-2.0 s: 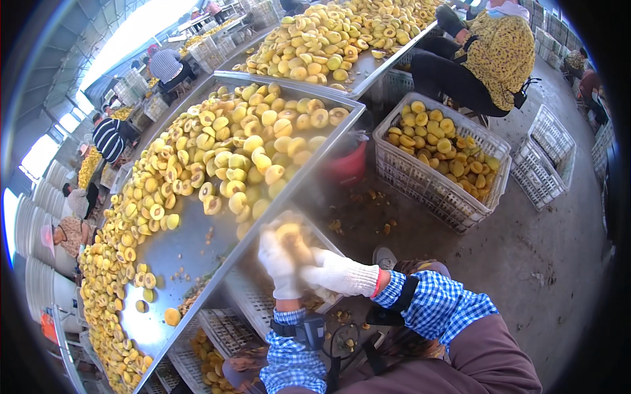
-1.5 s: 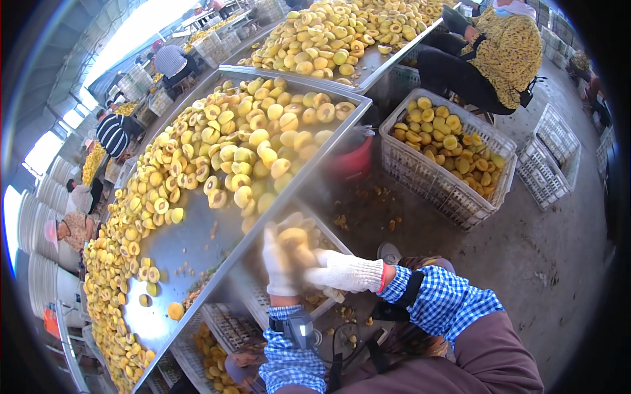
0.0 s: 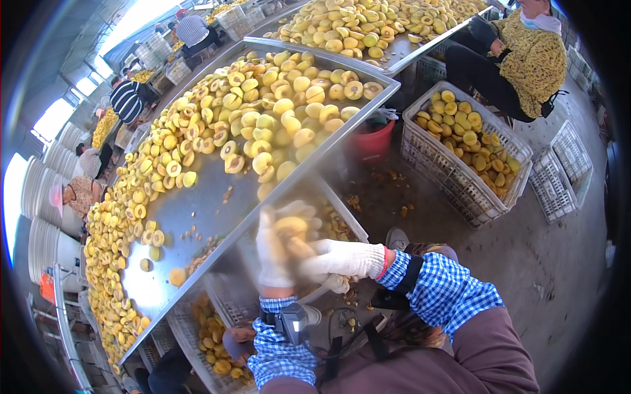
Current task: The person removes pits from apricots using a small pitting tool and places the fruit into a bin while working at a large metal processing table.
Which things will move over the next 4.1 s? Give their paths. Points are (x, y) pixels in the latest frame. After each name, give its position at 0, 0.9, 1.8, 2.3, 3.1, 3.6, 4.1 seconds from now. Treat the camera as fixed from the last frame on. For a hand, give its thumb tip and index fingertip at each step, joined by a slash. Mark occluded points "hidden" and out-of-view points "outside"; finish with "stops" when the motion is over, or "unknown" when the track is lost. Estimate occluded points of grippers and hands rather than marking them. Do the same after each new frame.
wooden-handled pitting tool: (300, 249) (292, 262) (328, 223) (308, 228) (316, 226) (312, 232) (327, 221)
yellow apricot half: (290, 229) (239, 266) hidden hidden hidden hidden hidden
yellow apricot half: (262, 163) (262, 163) (259, 148) (287, 212) (286, 226) (284, 235) (272, 258)
left hand: (260, 207)/(297, 206) (212, 252)/(235, 251) (252, 154)/(248, 151) (259, 210)/(279, 193) (278, 220)/(279, 206) (278, 227)/(275, 215) (262, 251)/(256, 241)
right hand: (303, 269)/(314, 272) (303, 278)/(313, 282) (320, 245)/(328, 226) (304, 245)/(314, 229) (321, 241)/(326, 222) (323, 244)/(324, 233) (325, 238)/(329, 231)

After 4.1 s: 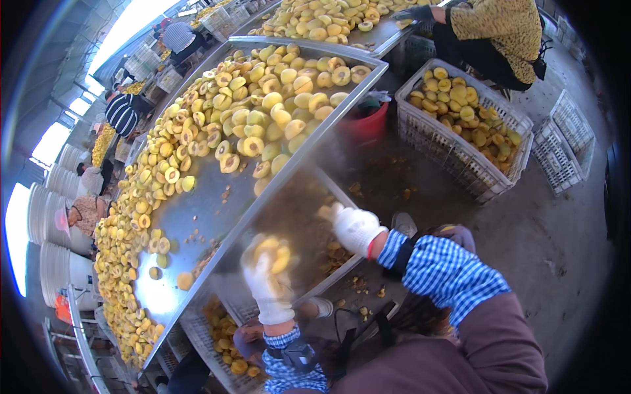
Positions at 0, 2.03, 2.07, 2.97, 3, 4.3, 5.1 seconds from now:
wooden-handled pitting tool: (326, 213) (307, 238) (307, 238) (310, 238) (310, 238) (301, 242) (318, 253)
yellow apricot half: (273, 255) (294, 221) (294, 221) (301, 214) (302, 214) (292, 221) hidden
left hand: (263, 249)/(257, 240) (260, 213)/(281, 206) (262, 213)/(282, 206) (266, 206)/(291, 204) (267, 205)/(292, 204) (261, 198)/(297, 197) (192, 265)/(189, 264)
right hand: (326, 230)/(330, 223) (309, 257)/(316, 249) (309, 257)/(316, 248) (313, 261)/(315, 263) (313, 261)/(316, 264) (307, 264)/(307, 270) (329, 266)/(317, 251)

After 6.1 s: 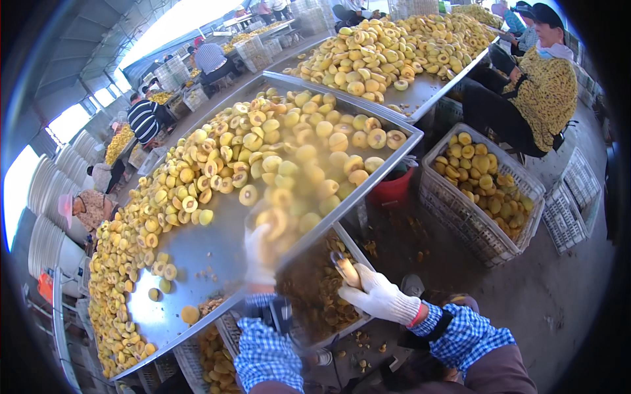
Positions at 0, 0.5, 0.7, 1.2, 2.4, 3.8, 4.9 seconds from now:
wooden-handled pitting tool: (346, 271) (329, 280) (330, 280) (330, 283) (328, 298) (346, 289) (333, 279)
yellow apricot half: (273, 221) (316, 269) (318, 269) (319, 270) (318, 280) hidden hidden
yellow apricot half: hidden hidden hidden hidden hidden (272, 200) (320, 264)
left hand: (268, 222)/(264, 207) (287, 258)/(311, 242) (283, 259)/(308, 243) (287, 257)/(307, 251) (283, 256)/(320, 260) (263, 211)/(257, 198) (290, 250)/(310, 240)
right hand: (342, 293)/(350, 282) (330, 298)/(338, 283) (333, 304)/(339, 282) (331, 307)/(337, 292) (328, 320)/(333, 321) (342, 310)/(348, 310) (334, 299)/(341, 289)

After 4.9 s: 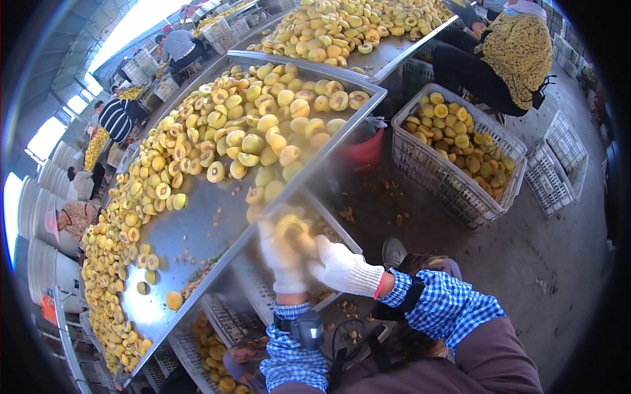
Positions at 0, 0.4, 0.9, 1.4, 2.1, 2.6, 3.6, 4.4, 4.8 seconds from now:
wooden-handled pitting tool: (306, 244) (308, 258) (308, 271) (324, 253) (338, 204) (347, 192) (303, 249) (202, 240) (205, 240)
yellow apricot half: (291, 230) (296, 240) (230, 279) hidden hidden hidden hidden hidden hidden
yellow apricot half: hidden hidden hidden (216, 171) (282, 185) (310, 214) (280, 240) (184, 241) (186, 244)
left hand: (258, 216)/(280, 206) (259, 218)/(298, 216) (197, 270)/(218, 261) (224, 176)/(221, 179) (280, 193)/(273, 168) (290, 208)/(305, 193) (250, 230)/(275, 216) (165, 238)/(178, 226) (166, 241)/(180, 229)
right hand: (309, 265)/(316, 254) (310, 274)/(317, 270) (310, 292)/(323, 293) (324, 276)/(324, 276) (325, 220)/(326, 220) (335, 215)/(331, 203) (308, 268)/(313, 248) (210, 249)/(213, 241) (211, 250)/(213, 244)

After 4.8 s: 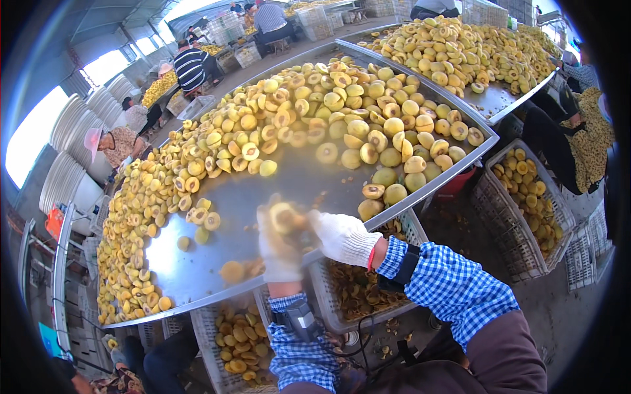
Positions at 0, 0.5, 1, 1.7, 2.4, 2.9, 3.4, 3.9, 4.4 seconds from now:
wooden-handled pitting tool: (309, 220) (316, 223) (363, 241) (387, 256) (402, 255) (406, 261) (408, 270) (412, 278) (405, 281)
yellow apricot half: (283, 218) (279, 224) (349, 224) (384, 237) (394, 238) (395, 240) (397, 251) (399, 255) hidden
left hand: (262, 208)/(279, 199) (251, 212)/(273, 202) (326, 208)/(341, 201) (368, 210)/(390, 210) (375, 213)/(399, 210) (373, 219)/(394, 215) (383, 218)/(408, 230) (386, 225)/(411, 233) (246, 280)/(233, 281)
right hand: (314, 232)/(317, 227) (326, 235)/(333, 231) (359, 258)/(362, 250) (388, 274)/(387, 265) (402, 275)/(404, 262) (405, 282)/(402, 285) (406, 290)/(406, 295) (415, 292)/(415, 298) (404, 301)/(415, 304)

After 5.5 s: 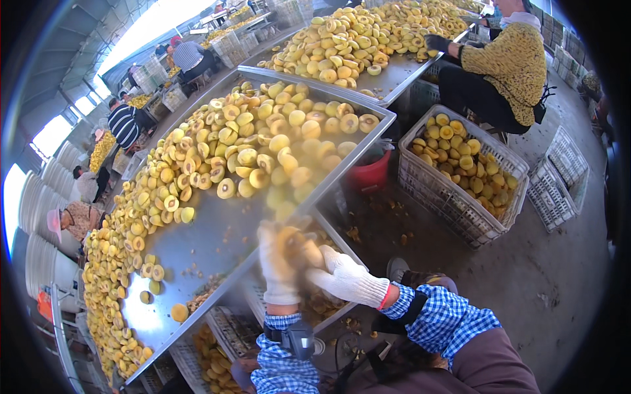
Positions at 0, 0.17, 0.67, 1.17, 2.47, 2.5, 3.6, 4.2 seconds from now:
wooden-handled pitting tool: (313, 254) (313, 258) (308, 266) (308, 278) (311, 271) (308, 272) (302, 289) (313, 292)
yellow apricot half: (291, 242) (294, 241) (291, 253) (298, 260) hidden hidden hidden hidden
yellow apricot half: hidden hidden hidden hidden (253, 219) (248, 223) (287, 273) hidden
left hand: (264, 225)/(285, 220) (266, 226)/(291, 221) (256, 235)/(290, 225) (279, 227)/(303, 233) (253, 218)/(249, 207) (254, 222)/(252, 210) (258, 247)/(296, 250) (191, 309)/(196, 310)
right hand: (310, 274)/(319, 263) (314, 276)/(321, 261) (309, 287)/(309, 287) (310, 297)/(312, 294) (310, 296)/(309, 296) (310, 295)/(308, 294) (307, 311)/(309, 311) (315, 312)/(327, 314)

